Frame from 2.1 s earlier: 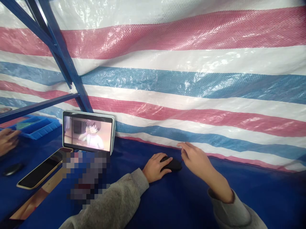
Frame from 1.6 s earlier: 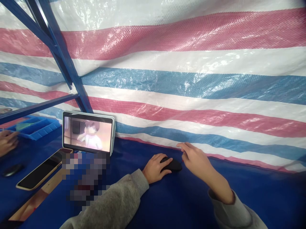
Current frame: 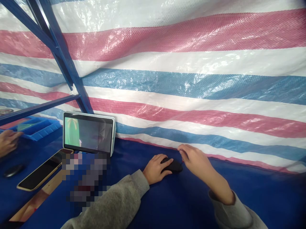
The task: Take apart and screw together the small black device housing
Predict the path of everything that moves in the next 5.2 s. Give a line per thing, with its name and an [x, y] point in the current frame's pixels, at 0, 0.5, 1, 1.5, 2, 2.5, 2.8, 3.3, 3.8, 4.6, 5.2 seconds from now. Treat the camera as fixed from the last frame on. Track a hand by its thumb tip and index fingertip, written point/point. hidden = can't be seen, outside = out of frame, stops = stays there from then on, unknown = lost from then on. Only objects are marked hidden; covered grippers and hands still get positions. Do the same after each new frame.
small screwdriver with clear and red handle: hidden hidden [183, 158] [185, 164] [175, 184] [171, 186] stops
left hand: [172, 173]/[174, 160] [173, 173]/[174, 160] [173, 173]/[174, 160] [171, 172]/[173, 159] [166, 171]/[172, 158] [169, 166]/[169, 157] [169, 165]/[170, 158] [167, 164]/[169, 162] [168, 166]/[170, 167] [168, 177]/[170, 156] [170, 172]/[170, 155]
right hand: [184, 152]/[179, 153] [183, 152]/[179, 152] [185, 150]/[179, 152] [186, 157]/[180, 154] [186, 186]/[176, 181] [177, 172]/[174, 161] [175, 171]/[174, 159] [175, 171]/[175, 161] [175, 171]/[175, 161] [174, 172]/[175, 162] [177, 167]/[177, 159]

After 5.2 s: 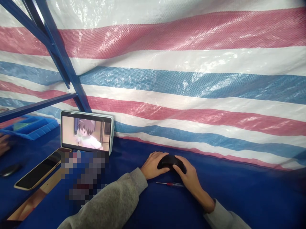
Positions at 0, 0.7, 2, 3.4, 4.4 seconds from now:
black mouse top shell: [171, 162] [169, 156] [169, 152] stops
small green and brown circuit board: hidden [167, 168] [170, 163] [172, 160] [172, 160]
left hand: [168, 170]/[169, 154] [163, 158]/[163, 147] [170, 167]/[170, 158] [168, 164]/[168, 155] [169, 163]/[170, 155]

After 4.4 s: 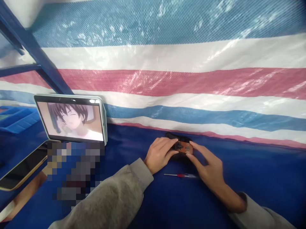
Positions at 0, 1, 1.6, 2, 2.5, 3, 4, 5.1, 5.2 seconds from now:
black mouse top shell: [178, 137] [178, 137] [178, 137] [178, 137] [178, 137] [180, 140] [180, 142] [187, 148] [186, 149]
small green and brown circuit board: [183, 147] [184, 147] [183, 147] [183, 149] [184, 149] [179, 153] [179, 156] [180, 158] [180, 158]
left hand: [178, 152]/[179, 141] [178, 152]/[178, 142] [177, 152]/[178, 140] [178, 153]/[181, 144] [177, 153]/[180, 144] [175, 156]/[176, 150] [176, 156]/[177, 149] [176, 153]/[180, 139] [176, 153]/[181, 140]
right hand: [190, 153]/[190, 143] [191, 153]/[190, 144] [189, 154]/[189, 143] [188, 153]/[187, 147] [191, 152]/[190, 161] [198, 149]/[192, 147] [197, 149]/[191, 147] [199, 146]/[199, 145] [199, 145]/[198, 145]

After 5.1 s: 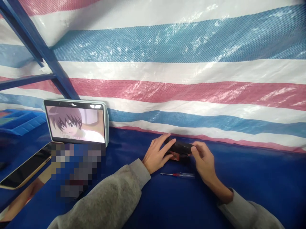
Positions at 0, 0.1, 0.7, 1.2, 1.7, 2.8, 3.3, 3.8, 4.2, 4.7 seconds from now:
black mouse top shell: [181, 148] [179, 148] [177, 154] [176, 156] [176, 155] [176, 149] [175, 153] [175, 152] [174, 155] [175, 155]
black mouse base: [178, 158] [178, 158] [176, 162] [175, 162] [175, 162] [176, 153] stops
small screwdriver with clear and red handle: [176, 175] [176, 175] [176, 175] [176, 175] [176, 175] [176, 175] [176, 175] [176, 173] [181, 150] [183, 145]
left hand: [171, 153]/[175, 140] [171, 153]/[175, 141] [174, 167]/[175, 140] [172, 163]/[174, 140] [172, 163]/[174, 140] [172, 152]/[171, 140] [174, 156]/[178, 149] [173, 154]/[178, 147] [170, 150]/[172, 147] [171, 150]/[170, 150]
right hand: [191, 146]/[192, 146] [191, 146]/[191, 146] [180, 160]/[178, 146] [178, 160]/[174, 148] [178, 160]/[174, 148] [182, 154]/[180, 144] [189, 148]/[187, 150] [193, 173]/[190, 173] [190, 147]/[190, 151] [193, 143]/[192, 145]

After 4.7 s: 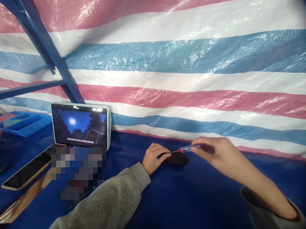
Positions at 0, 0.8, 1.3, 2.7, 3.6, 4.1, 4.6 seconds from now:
small screwdriver with clear and red handle: [183, 149] [182, 150] [180, 151] [191, 143] [193, 149] stops
left hand: [171, 154]/[171, 154] [172, 156]/[170, 156] [174, 159]/[171, 158] [175, 165]/[178, 155] [176, 166]/[180, 155] stops
right hand: [193, 148]/[192, 149] [189, 147]/[189, 149] [180, 152]/[178, 150] [190, 141]/[192, 144] [194, 143]/[189, 144] [191, 144]/[191, 148] [189, 143]/[191, 145]

